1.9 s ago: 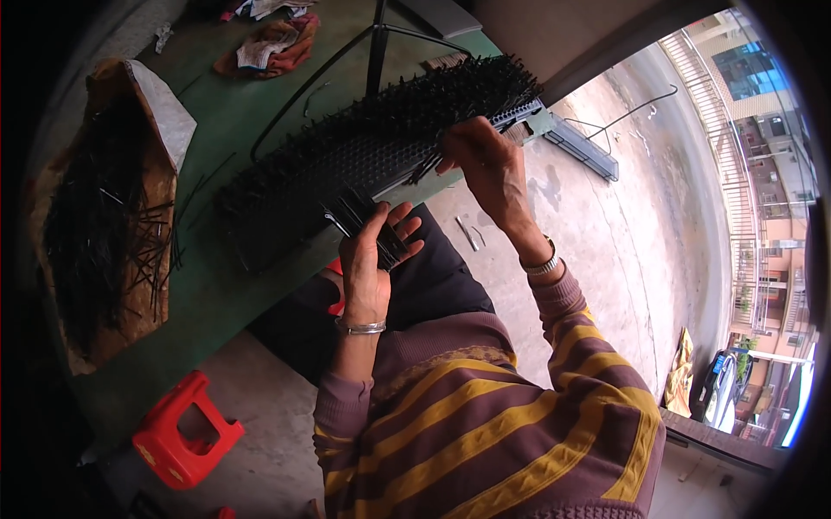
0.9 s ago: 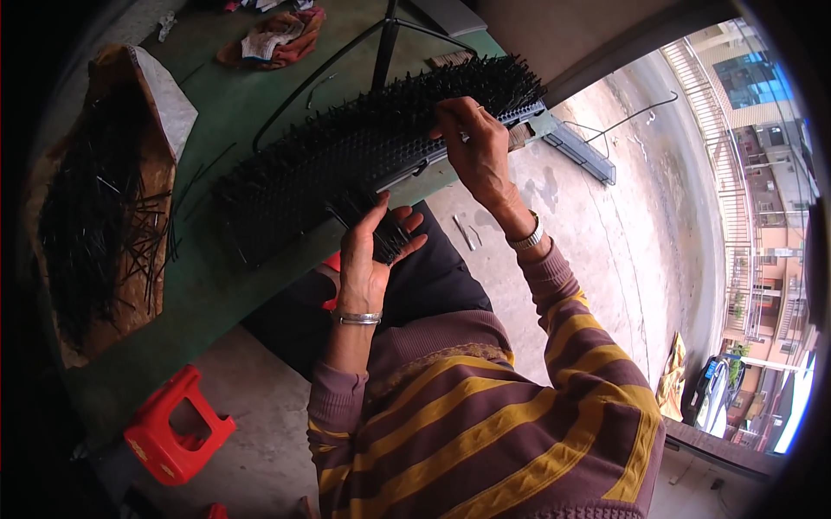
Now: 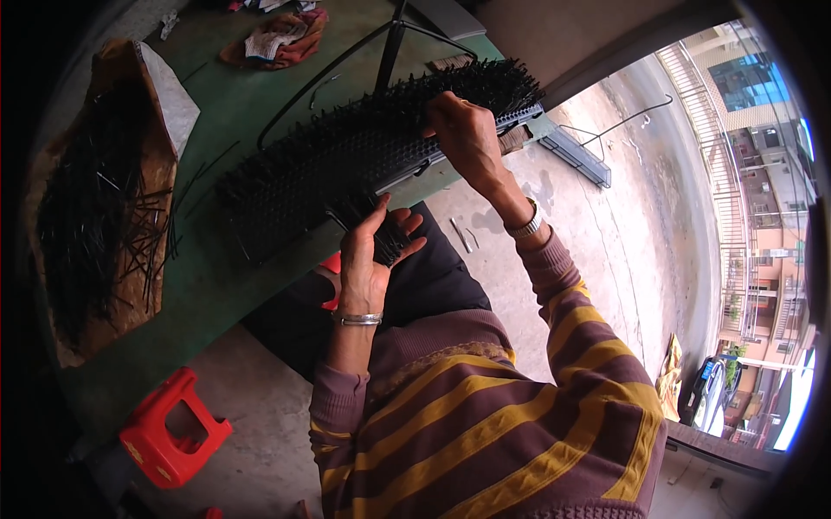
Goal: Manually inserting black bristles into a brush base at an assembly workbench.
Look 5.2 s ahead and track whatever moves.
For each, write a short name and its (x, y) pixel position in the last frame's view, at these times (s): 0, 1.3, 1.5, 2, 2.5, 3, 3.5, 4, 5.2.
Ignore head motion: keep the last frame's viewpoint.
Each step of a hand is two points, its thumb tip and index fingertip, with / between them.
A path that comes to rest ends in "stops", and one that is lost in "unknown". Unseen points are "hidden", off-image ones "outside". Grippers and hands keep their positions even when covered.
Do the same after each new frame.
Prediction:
bundle of black bristles: (370, 224) (368, 220) (373, 222) (384, 225) (385, 225) (372, 231) (355, 232) (327, 225) (347, 228)
left hand: (381, 200)/(391, 196) (384, 197)/(391, 200) (392, 199)/(399, 203) (410, 212)/(415, 210) (409, 213)/(415, 212) (399, 223)/(402, 221) (380, 221)/(382, 223) (352, 225)/(357, 244) (360, 207)/(368, 207)
right hand: (433, 111)/(432, 112) (431, 127)/(431, 113) (421, 150)/(423, 130) (415, 189)/(416, 194) (419, 186)/(417, 189) (407, 198)/(409, 188) (387, 210)/(390, 210) (398, 200)/(399, 192) (477, 133)/(478, 128)

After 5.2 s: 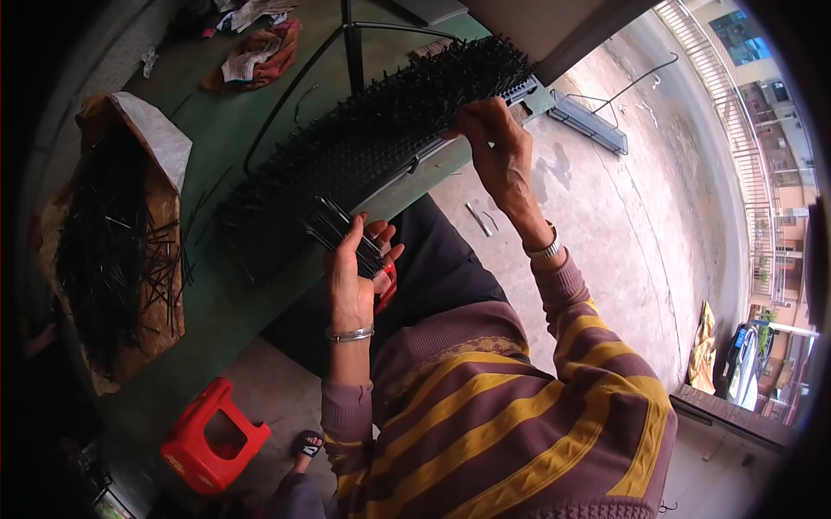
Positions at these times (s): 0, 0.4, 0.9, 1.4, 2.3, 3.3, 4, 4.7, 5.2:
left hand: (355, 214)/(365, 212) (350, 216)/(360, 212) (351, 212)/(364, 210) (386, 221)/(394, 223) (361, 210)/(368, 204) (363, 209)/(371, 205) (379, 211)/(386, 207) (365, 206)/(373, 201) (366, 208)/(372, 206)
right hand: (461, 122)/(461, 117) (450, 116)/(451, 113) (426, 125)/(418, 113) (376, 195)/(372, 192) (382, 108)/(382, 104) (371, 111)/(363, 100) (373, 184)/(371, 183) (402, 109)/(402, 104) (402, 110)/(402, 106)

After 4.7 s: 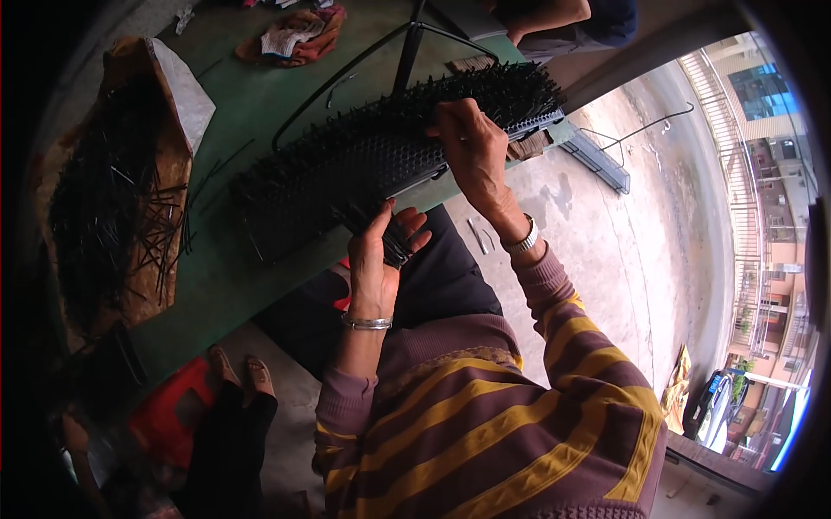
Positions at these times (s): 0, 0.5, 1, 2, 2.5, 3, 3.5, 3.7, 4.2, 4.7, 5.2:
left hand: (385, 204)/(393, 200) (387, 205)/(392, 204) (387, 206)/(392, 204) (397, 207)/(404, 205) (401, 216)/(411, 217) (394, 209)/(402, 208) (385, 208)/(393, 202) (384, 209)/(391, 202) (386, 208)/(396, 205) (403, 213)/(409, 211) (413, 214)/(417, 211)
right hand: (442, 115)/(443, 110) (442, 116)/(442, 112) (438, 120)/(438, 117) (401, 167)/(400, 157) (410, 181)/(409, 185) (433, 172)/(430, 170) (456, 127)/(458, 123) (456, 125)/(456, 120) (436, 124)/(437, 117) (427, 145)/(432, 118) (436, 185)/(434, 180)

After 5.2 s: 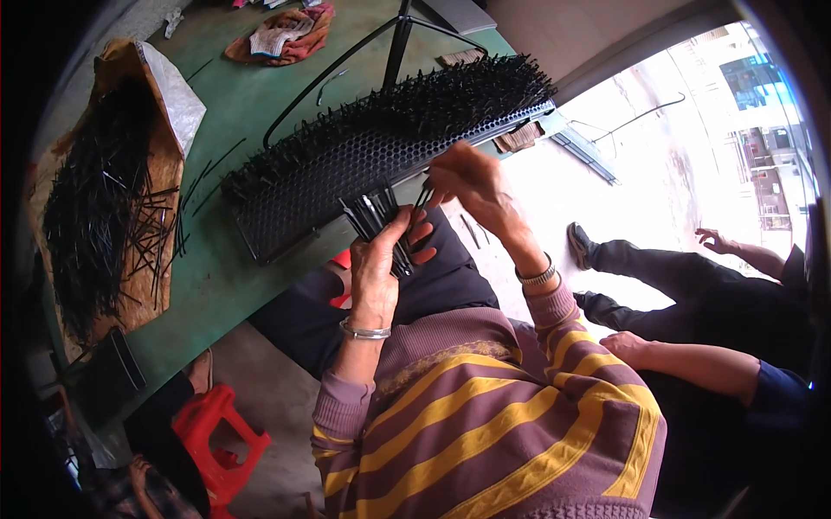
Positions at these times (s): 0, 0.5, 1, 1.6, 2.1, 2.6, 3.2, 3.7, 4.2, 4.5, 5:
bundle of black bristles: (379, 227) (365, 223) (369, 228) (381, 225) (377, 236) (377, 227) (384, 228) (361, 228) stops
left hand: (406, 209)/(410, 206) (378, 203)/(384, 197) (380, 206)/(386, 202) (400, 210)/(407, 210) (402, 216)/(405, 211) (395, 210)/(402, 205) (407, 213)/(413, 208) (379, 200)/(391, 195) (369, 199)/(376, 196) (369, 201)/(378, 195) (368, 206)/(375, 203)
right hand: (428, 179)/(427, 174) (466, 121)/(470, 121) (461, 115)/(461, 117) (432, 131)/(429, 118) (454, 164)/(450, 157) (467, 122)/(466, 115) (438, 152)/(440, 132) (417, 163)/(415, 164) (413, 103)/(418, 99) (412, 107)/(418, 105) (402, 100)/(402, 100)

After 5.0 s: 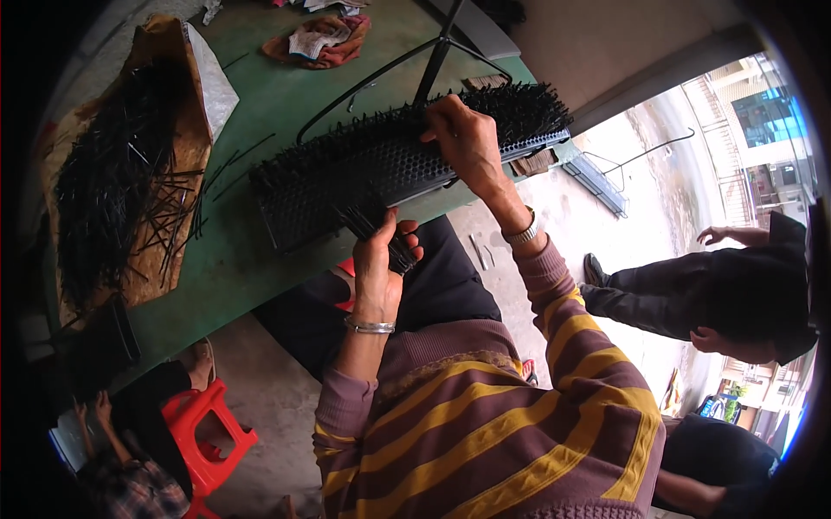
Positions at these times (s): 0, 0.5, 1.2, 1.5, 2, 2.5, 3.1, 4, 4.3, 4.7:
bundle of black bristles: (378, 232) (372, 233) (352, 247) (344, 253) (290, 278) (284, 281) (290, 273) (290, 270) (292, 269) (302, 264)
left hand: (391, 211)/(396, 210) (385, 212)/(395, 215) (370, 222)/(382, 223) (359, 231)/(371, 228) (285, 254)/(302, 254) (269, 258)/(284, 246) (290, 249)/(300, 244) (296, 246)/(306, 243) (297, 245)/(306, 242) (315, 241)/(318, 238)
right hand: (434, 115)/(433, 115) (419, 118)/(421, 112) (367, 190)/(361, 183) (354, 201)/(357, 199) (327, 153)/(326, 148) (275, 160)/(275, 155) (255, 182)/(253, 175) (264, 179)/(263, 171) (275, 184)/(264, 172) (299, 219)/(303, 218)

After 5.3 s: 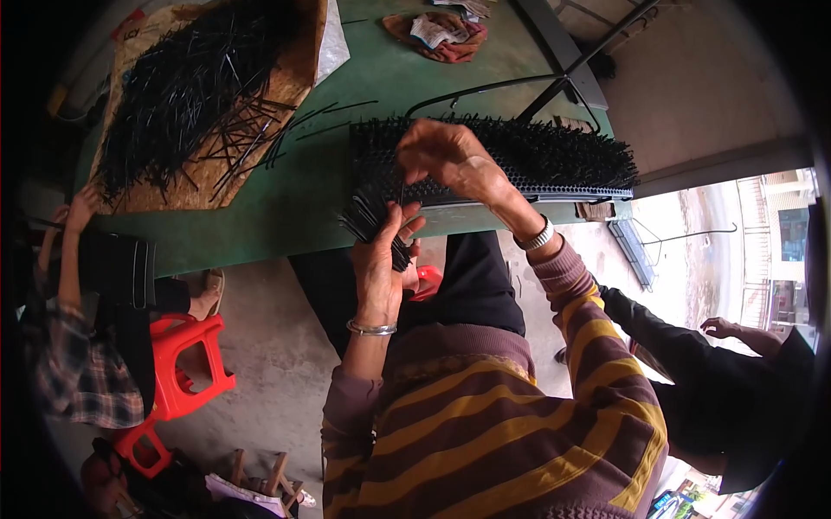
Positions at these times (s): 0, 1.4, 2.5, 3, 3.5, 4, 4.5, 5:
bundle of black bristles: (377, 227) (384, 230) (388, 228) (398, 227) stops
left hand: (396, 206)/(398, 205) (400, 207)/(407, 209) (401, 201)/(410, 202) (411, 210)/(423, 212) (416, 210)/(426, 213) (417, 211)/(424, 211) (412, 209)/(419, 209) (410, 209)/(415, 208)
right hand: (404, 158)/(403, 156) (389, 146)/(385, 132) (425, 158)/(422, 158) (418, 127)/(415, 120) (418, 127)/(410, 118) (400, 140)/(393, 129) (395, 136)/(392, 125) (403, 139)/(399, 127)

